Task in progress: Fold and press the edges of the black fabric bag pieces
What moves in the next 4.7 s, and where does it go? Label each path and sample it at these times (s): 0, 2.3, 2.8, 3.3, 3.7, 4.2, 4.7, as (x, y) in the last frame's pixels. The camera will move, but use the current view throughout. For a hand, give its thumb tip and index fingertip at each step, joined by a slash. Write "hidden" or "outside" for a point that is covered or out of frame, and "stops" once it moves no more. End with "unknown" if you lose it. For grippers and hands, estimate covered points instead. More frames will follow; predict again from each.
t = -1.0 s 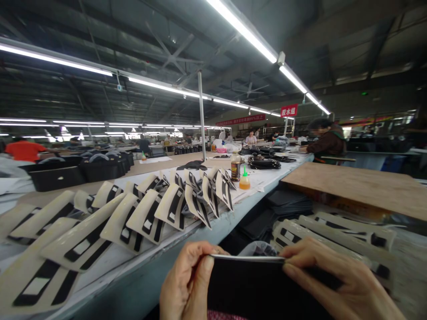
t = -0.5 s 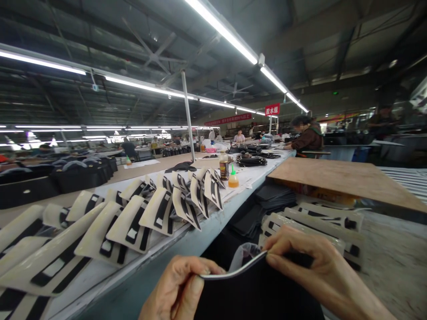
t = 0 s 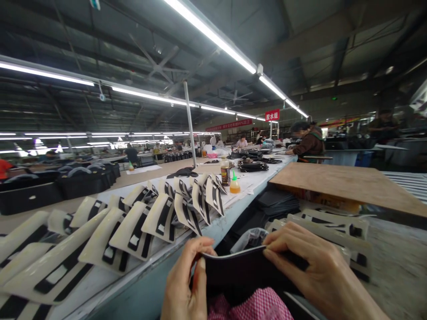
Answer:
black fabric bag piece with beige backing: (244, 276) (261, 286) (259, 262) (279, 270) (275, 261) (268, 267) (273, 285)
right hand: (269, 244)/(273, 262) (276, 277)/(273, 274) (312, 261)/(287, 226) (298, 246)/(281, 227) (295, 253)/(297, 230) (302, 259)/(298, 240) (307, 266)/(314, 258)

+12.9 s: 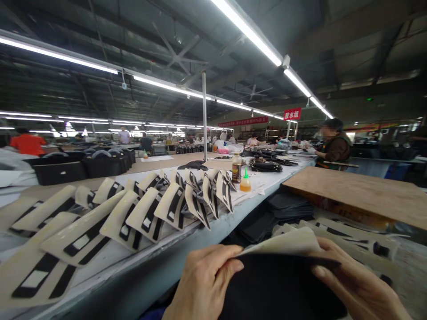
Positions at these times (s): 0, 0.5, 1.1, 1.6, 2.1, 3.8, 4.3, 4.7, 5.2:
black fabric bag piece with beige backing: (277, 280) (282, 279) (259, 262) (255, 260) (262, 275) (256, 290) (271, 299) (267, 307) (263, 293)
left hand: (242, 254)/(246, 254) (235, 281)/(239, 263) (231, 256)/(235, 259) (229, 249)/(237, 245) (233, 255)/(244, 244) (242, 264)/(256, 268) (255, 288)/(262, 301) (252, 290)/(253, 305) (241, 264)/(246, 284)

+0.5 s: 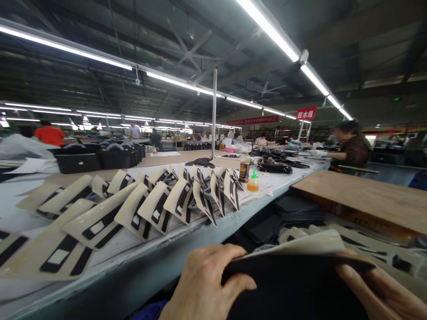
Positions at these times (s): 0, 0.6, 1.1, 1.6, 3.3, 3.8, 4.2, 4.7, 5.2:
black fabric bag piece with beige backing: (294, 283) (269, 263) (265, 261) (272, 276) (265, 291) (282, 301) (277, 308) (274, 294) (282, 272)
left hand: (243, 279)/(248, 262) (240, 254)/(244, 258) (238, 247)/(246, 244) (241, 253)/(253, 243) (251, 263)/(265, 269) (265, 289)/(272, 302) (261, 290)/(262, 305) (250, 263)/(255, 283) (238, 256)/(233, 276)

